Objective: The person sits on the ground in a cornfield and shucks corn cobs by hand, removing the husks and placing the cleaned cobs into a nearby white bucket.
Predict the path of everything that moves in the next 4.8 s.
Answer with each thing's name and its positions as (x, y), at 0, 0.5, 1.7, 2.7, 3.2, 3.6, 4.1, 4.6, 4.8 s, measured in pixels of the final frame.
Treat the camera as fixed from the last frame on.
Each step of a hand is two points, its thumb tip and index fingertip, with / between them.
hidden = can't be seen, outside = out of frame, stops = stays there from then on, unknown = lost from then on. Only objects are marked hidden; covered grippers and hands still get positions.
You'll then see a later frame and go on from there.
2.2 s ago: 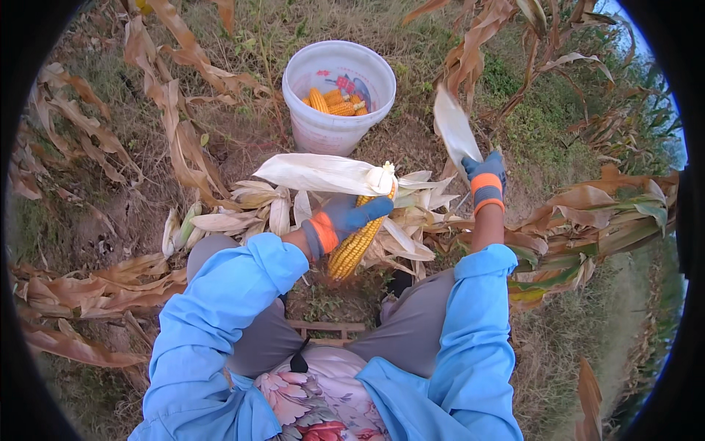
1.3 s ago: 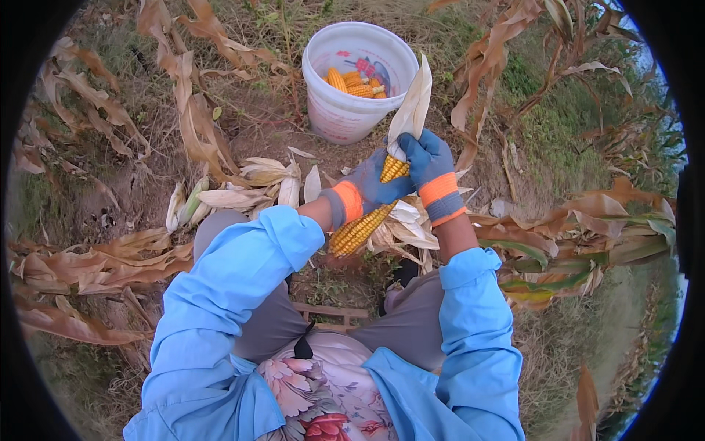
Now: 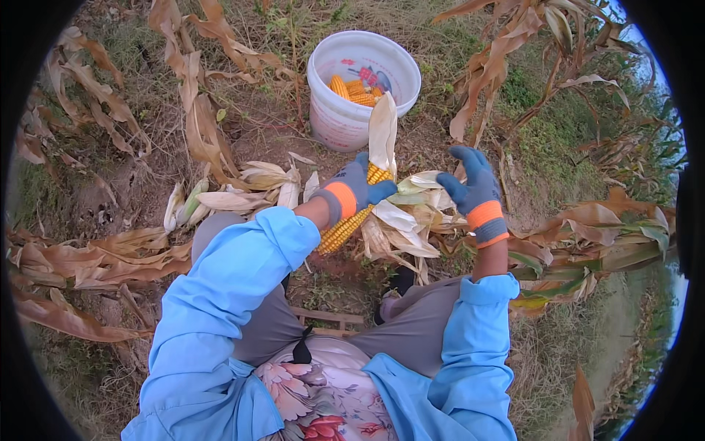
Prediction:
large yellow corn cob: (357, 209) (370, 219) (390, 224) (374, 206) (367, 196) (383, 211) (375, 216) (379, 225) (383, 226)
long pale husk leaf: (382, 132) (424, 121) (508, 135) (483, 138) hidden hidden hidden hidden hidden
husk leaf with brown silk: hidden hidden (410, 229) (387, 194) (380, 173) (442, 160) (436, 139) (466, 137) (476, 138)
left hand: (391, 187)/(373, 157) (405, 203)/(391, 169) (417, 200)/(424, 187) (373, 156)/(399, 157) (361, 149)/(382, 145) (391, 173)/(403, 163) (376, 162)/(401, 176) (397, 182)/(408, 182) (400, 186)/(412, 183)
right hand: (442, 178)/(456, 152) (404, 148)/(397, 147) (485, 126)/(476, 150) (481, 163)/(496, 161) (388, 193)/(390, 184) (449, 153)/(440, 153) (451, 153)/(445, 136) (435, 146)/(423, 143) (447, 148)/(429, 147)

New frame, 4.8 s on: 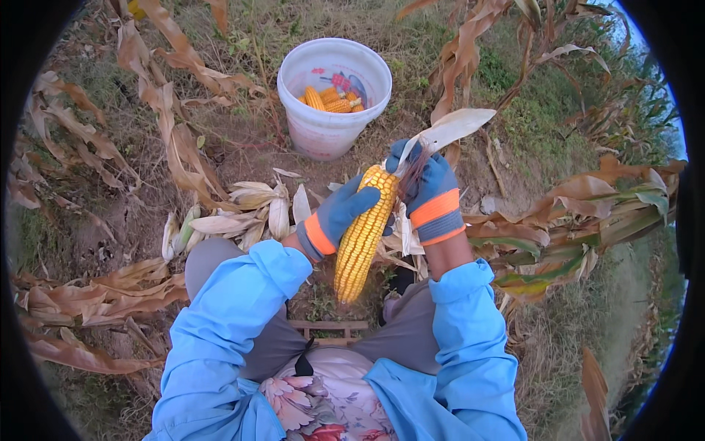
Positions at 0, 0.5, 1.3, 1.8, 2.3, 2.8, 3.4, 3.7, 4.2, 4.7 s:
large yellow corn cob: (365, 233) (366, 232) (364, 232) (356, 233) (325, 200) (328, 197) (331, 195) (332, 192) (325, 186) (352, 88)
husk leaf with brown silk: (449, 129) (456, 127) (474, 136) (488, 124) (434, 184) hidden hidden hidden hidden hidden
left hand: (374, 191)/(390, 186) (376, 197)/(395, 185) (356, 180)/(396, 183) (340, 171)/(388, 175) (298, 150)/(331, 149) (303, 155)/(328, 154) (307, 156)/(325, 157) (303, 156)/(321, 156) (297, 161)/(310, 158) (276, 168)/(277, 165)
right hand: (419, 144)/(401, 146) (426, 144)/(413, 143) (451, 143)/(431, 140) (465, 131)/(446, 128) (450, 186)/(456, 167) (447, 169)/(445, 163) (444, 152)/(433, 141) (415, 165)/(406, 153) (342, 221)/(342, 208) (355, 103)/(358, 102)

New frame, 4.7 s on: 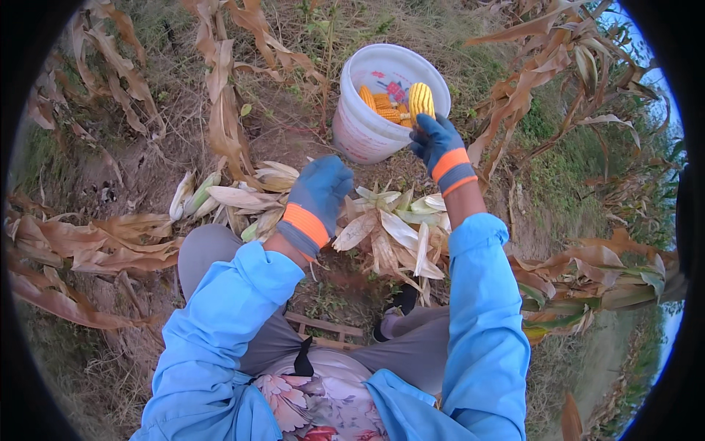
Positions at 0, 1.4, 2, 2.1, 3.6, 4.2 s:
small ear of corn: hidden hidden (294, 166) (294, 166) (297, 193) (277, 226)
pile of loose corn husks: (397, 229) (397, 229) (420, 225) stops
left hand: (333, 161)/(333, 158) (200, 135)/(232, 122) (210, 135)/(234, 129) (213, 136)/(236, 130) (265, 162)/(269, 162) (288, 179)/(296, 180)
right hand: (421, 120)/(420, 119) (317, 253)/(310, 243) (365, 224)/(366, 226) (350, 224)/(351, 226) (303, 220)/(308, 201) (299, 222)/(289, 211)

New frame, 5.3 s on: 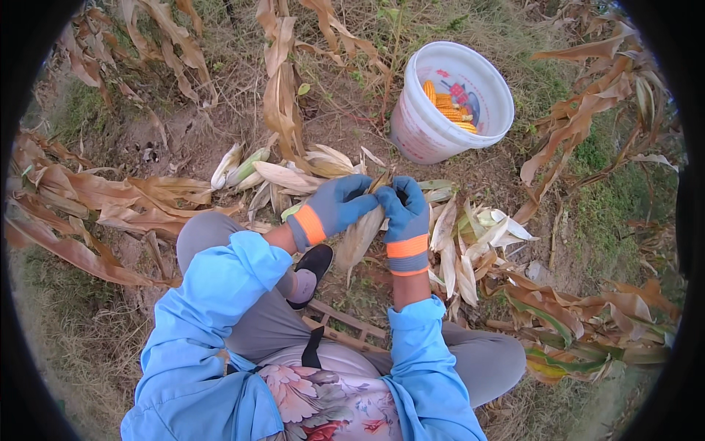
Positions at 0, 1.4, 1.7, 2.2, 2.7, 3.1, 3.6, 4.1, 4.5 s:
small ear of corn: (361, 229) (346, 235) (346, 232) (356, 214) (364, 225) (353, 221) (350, 224) (328, 188) (309, 182)
left hand: (373, 201)/(372, 192) (364, 193)/(363, 187) (350, 173)/(356, 179) (349, 168)/(356, 167) (373, 186)/(376, 182) (352, 166)/(360, 167) (343, 159)/(355, 163) (322, 162)/(317, 155) (303, 162)/(300, 157)
right hand: (384, 191)/(388, 187) (375, 203)/(383, 199) (378, 205)/(386, 196) (393, 197)/(397, 190) (380, 201)/(389, 193) (382, 208)/(390, 197) (387, 211)/(390, 206) (416, 214)/(413, 212) (446, 219)/(439, 221)

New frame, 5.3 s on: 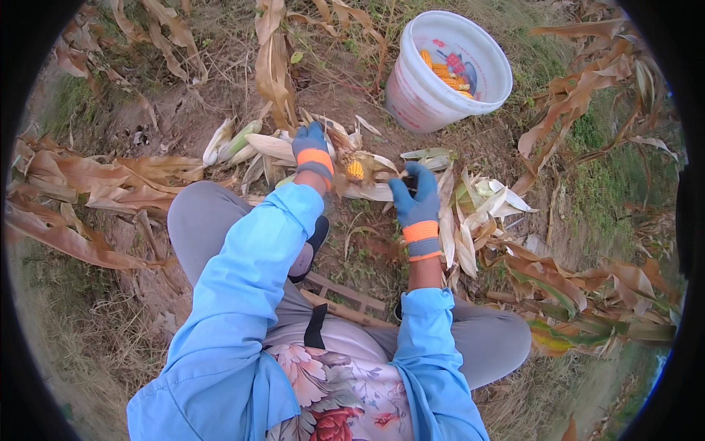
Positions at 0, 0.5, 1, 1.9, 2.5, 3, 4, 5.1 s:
small ear of corn: (354, 166) (377, 201) (378, 200) (378, 197) (363, 198) (357, 195) (355, 194) (416, 186)
brownish bunch of husks: hidden hidden (333, 133) (348, 111) (325, 122) (310, 108) (326, 106) (371, 170)
left hand: (315, 121)/(321, 123) (353, 139)/(361, 138) (297, 97)/(304, 97) (375, 153)/(366, 141) (352, 142)/(352, 141) (344, 127)/(349, 131) (349, 137)/(355, 139) (371, 206)/(358, 194)
right hand: (394, 182)/(409, 169) (373, 190)/(376, 181) (383, 213)/(383, 186) (379, 199)/(379, 186) (364, 205)/(367, 188) (358, 202)/(357, 188) (343, 206)/(361, 192) (400, 194)/(411, 190)

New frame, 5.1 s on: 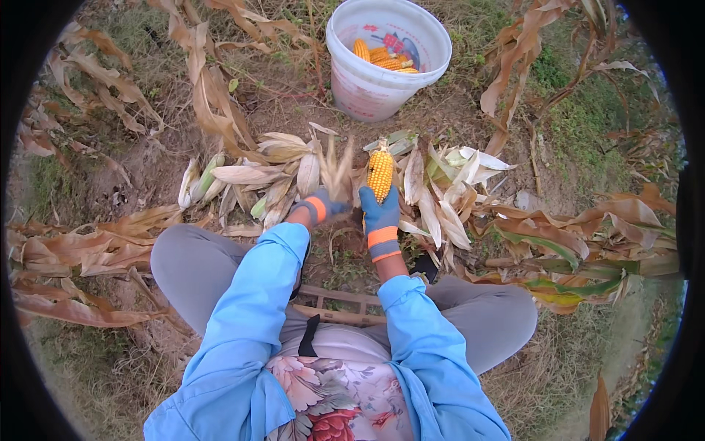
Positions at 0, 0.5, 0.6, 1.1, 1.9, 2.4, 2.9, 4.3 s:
small ear of corn: (380, 176) (363, 177) (356, 182) (345, 197) (329, 201) (326, 203) (365, 188) (401, 48)
pale bunch of husks: hidden hidden (361, 138) (321, 134) (265, 156) (254, 167) (284, 153) (372, 210)
left hand: (344, 207)/(330, 198) (338, 146)/(364, 158) (328, 138)/(358, 149) (313, 133)/(339, 142) (282, 162)/(296, 163) (282, 169)/(285, 172) (296, 168)/(301, 164) (315, 191)/(295, 184)
right hand: (365, 189)/(376, 181) (348, 196)/(366, 180) (343, 202)/(360, 184) (336, 219)/(346, 197) (322, 219)/(337, 195) (317, 221)/(337, 198) (344, 200)/(359, 197) (326, 228)/(320, 212)

